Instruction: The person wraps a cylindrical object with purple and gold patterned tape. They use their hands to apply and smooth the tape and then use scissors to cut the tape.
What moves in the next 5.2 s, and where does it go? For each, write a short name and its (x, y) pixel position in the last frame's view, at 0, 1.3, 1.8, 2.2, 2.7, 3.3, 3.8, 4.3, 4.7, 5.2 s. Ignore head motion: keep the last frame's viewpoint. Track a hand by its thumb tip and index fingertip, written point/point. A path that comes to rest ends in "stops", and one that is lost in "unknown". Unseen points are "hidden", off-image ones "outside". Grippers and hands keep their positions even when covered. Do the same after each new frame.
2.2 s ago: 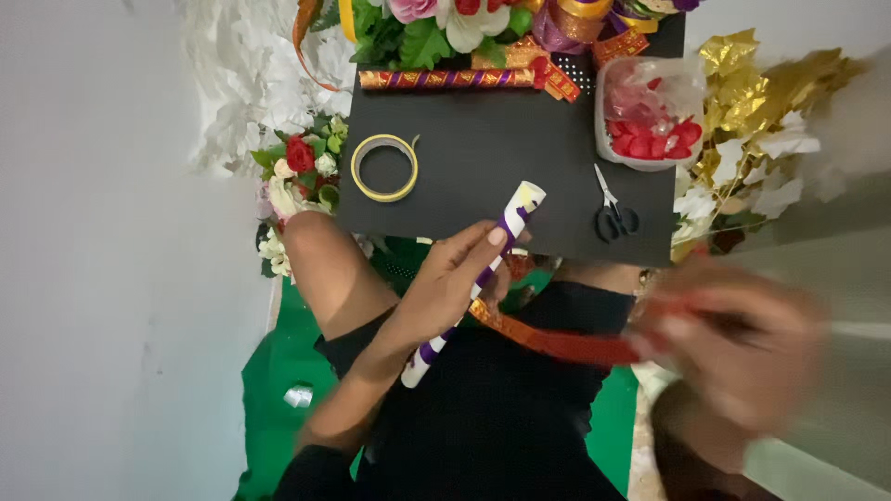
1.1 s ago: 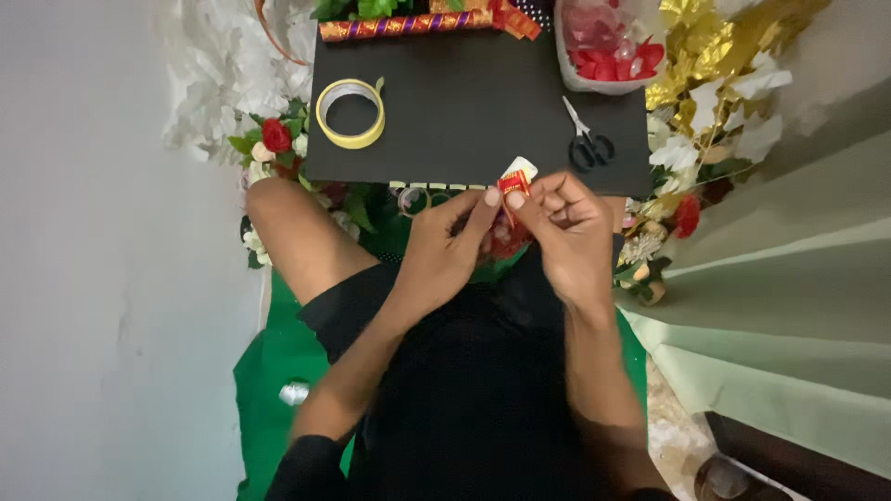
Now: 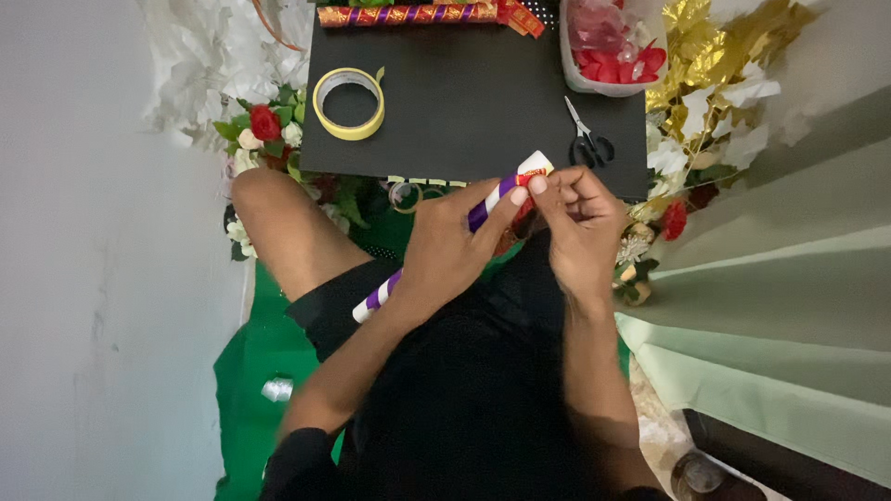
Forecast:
white tube with purple spiral stripe: (452, 237) (400, 219) (401, 218) (405, 218) (407, 216) (410, 214) (426, 205) (453, 203) (460, 205) (513, 190)
red and gold patterned ribbon: (526, 202) (483, 205) (482, 208) (500, 213) (500, 214) (507, 210) (519, 208) (541, 210) (539, 217) (537, 202)
small piece of pale yellow tape: hidden (492, 185) (504, 185) (546, 167) (516, 162) (519, 160) (537, 159) (564, 168) (564, 168) hidden
left hand: (519, 192)/(519, 188) (463, 169)/(470, 191) (473, 175)/(474, 187) (494, 180)/(488, 193) (497, 180)/(488, 187) (510, 184)/(493, 185) (525, 175)/(494, 208) (554, 179)/(513, 214) (567, 174)/(528, 211) (551, 151)/(550, 178)
right hand: (537, 179)/(541, 193) (502, 185)/(499, 196) (502, 187)/(501, 192) (549, 155)/(557, 156) (516, 162)/(522, 160) (521, 170)/(525, 159) (544, 164)/(551, 153) (576, 165)/(561, 153) (566, 176)/(557, 158) (551, 164)/(557, 154)

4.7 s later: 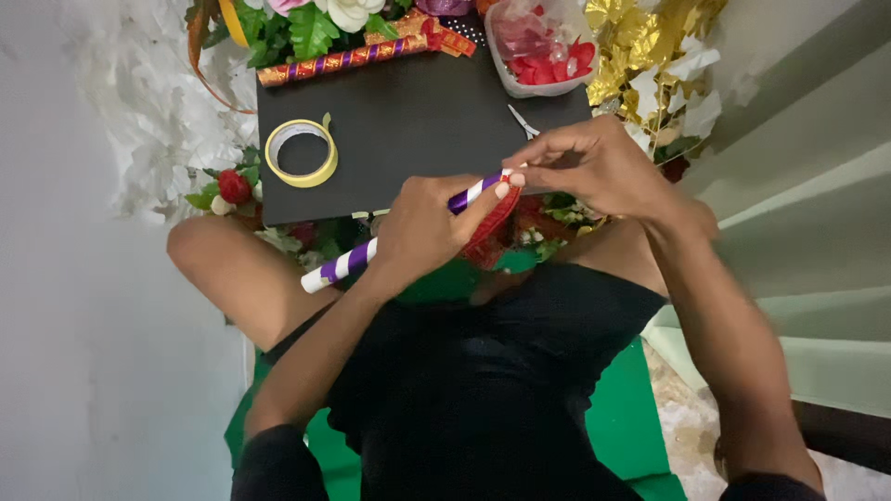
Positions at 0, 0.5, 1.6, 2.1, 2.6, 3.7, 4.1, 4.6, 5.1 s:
white tube with purple spiral stripe: (414, 230) (468, 204) (456, 220) (461, 220) (449, 212) (453, 220) (458, 208) (453, 209) (459, 215)
red and gold patterned ribbon: (494, 225) (496, 211) (508, 172) (508, 171) (497, 163) (503, 171) stops
left hand: (508, 179)/(483, 222) (493, 160)/(501, 186) (481, 132)/(499, 190) (483, 146)/(493, 205) (463, 128)/(480, 193) (464, 129)/(477, 199) (477, 143)/(487, 202) (464, 130)/(477, 200) (469, 130)/(477, 203)
right hand: (513, 180)/(501, 166) (502, 172)/(507, 161) (500, 154)/(506, 153) (499, 155)/(502, 171) (489, 153)/(496, 170) (494, 161)/(490, 162) (488, 150)/(487, 159) (490, 153)/(494, 167) (492, 159)/(497, 154)

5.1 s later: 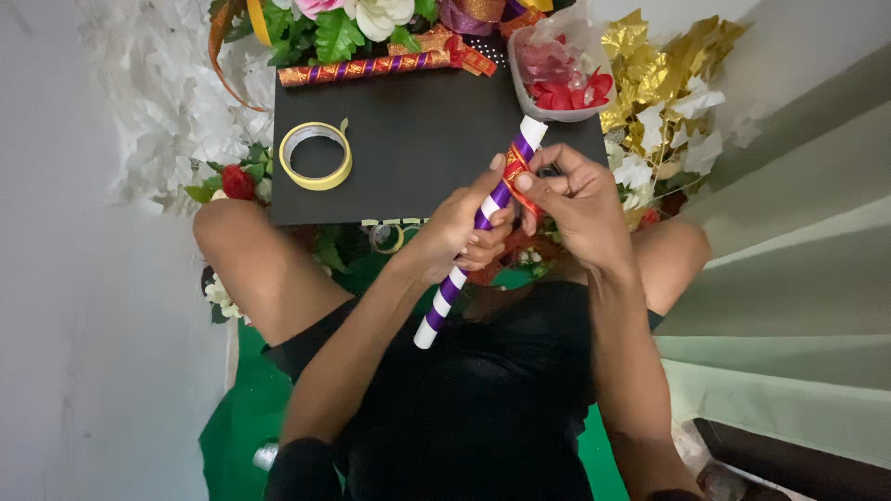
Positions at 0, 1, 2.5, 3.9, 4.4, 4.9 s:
white tube with purple spiral stripe: (479, 232) (471, 222) (481, 227) (478, 217) (483, 226) (482, 212)
right hand: (515, 180)/(519, 175) (506, 174)/(505, 185) (518, 181)/(510, 177) (509, 179)/(510, 188) (514, 185)/(508, 187) (502, 176)/(501, 180)

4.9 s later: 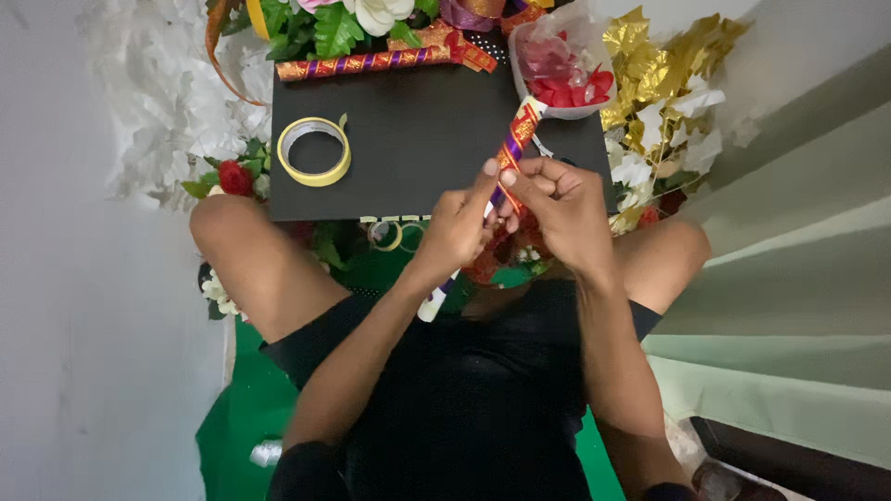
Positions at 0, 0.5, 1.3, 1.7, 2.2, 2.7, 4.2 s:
left hand: (498, 166)/(500, 227) (487, 153)/(492, 223) (498, 176)/(504, 235) (487, 160)/(491, 223) (483, 154)/(487, 221) (487, 155)/(498, 229) (480, 159)/(483, 227)

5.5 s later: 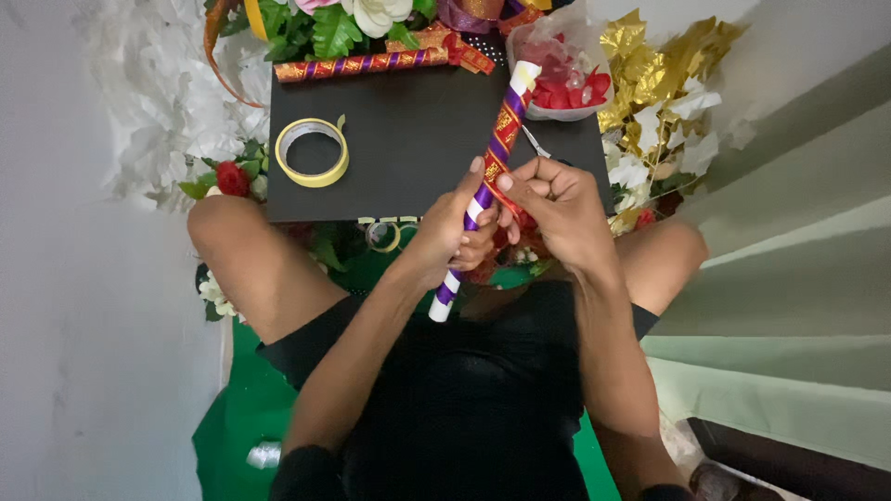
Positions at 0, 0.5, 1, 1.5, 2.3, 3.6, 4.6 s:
white tube with purple spiral stripe: (483, 192) (486, 200) (486, 191) (481, 184) (494, 190) (497, 184) (494, 164)
left hand: (476, 155)/(483, 222) (476, 163)/(481, 230) (491, 169)/(495, 226) (476, 155)/(482, 223) (487, 163)/(505, 228) (481, 164)/(484, 232) (483, 161)/(490, 225)

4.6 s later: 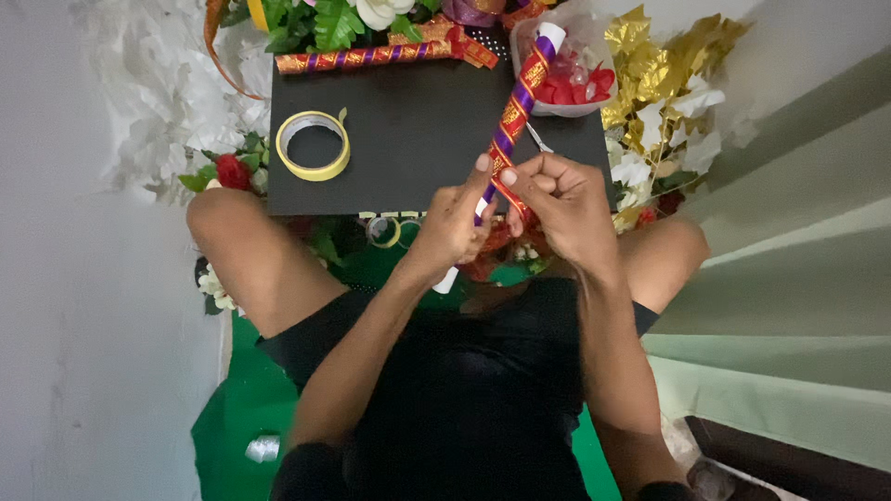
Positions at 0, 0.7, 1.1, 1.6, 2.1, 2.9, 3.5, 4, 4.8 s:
white tube with purple spiral stripe: (497, 159) (503, 168) (505, 164) (494, 157) (504, 161) (498, 149) (505, 148) (510, 151) (496, 140)

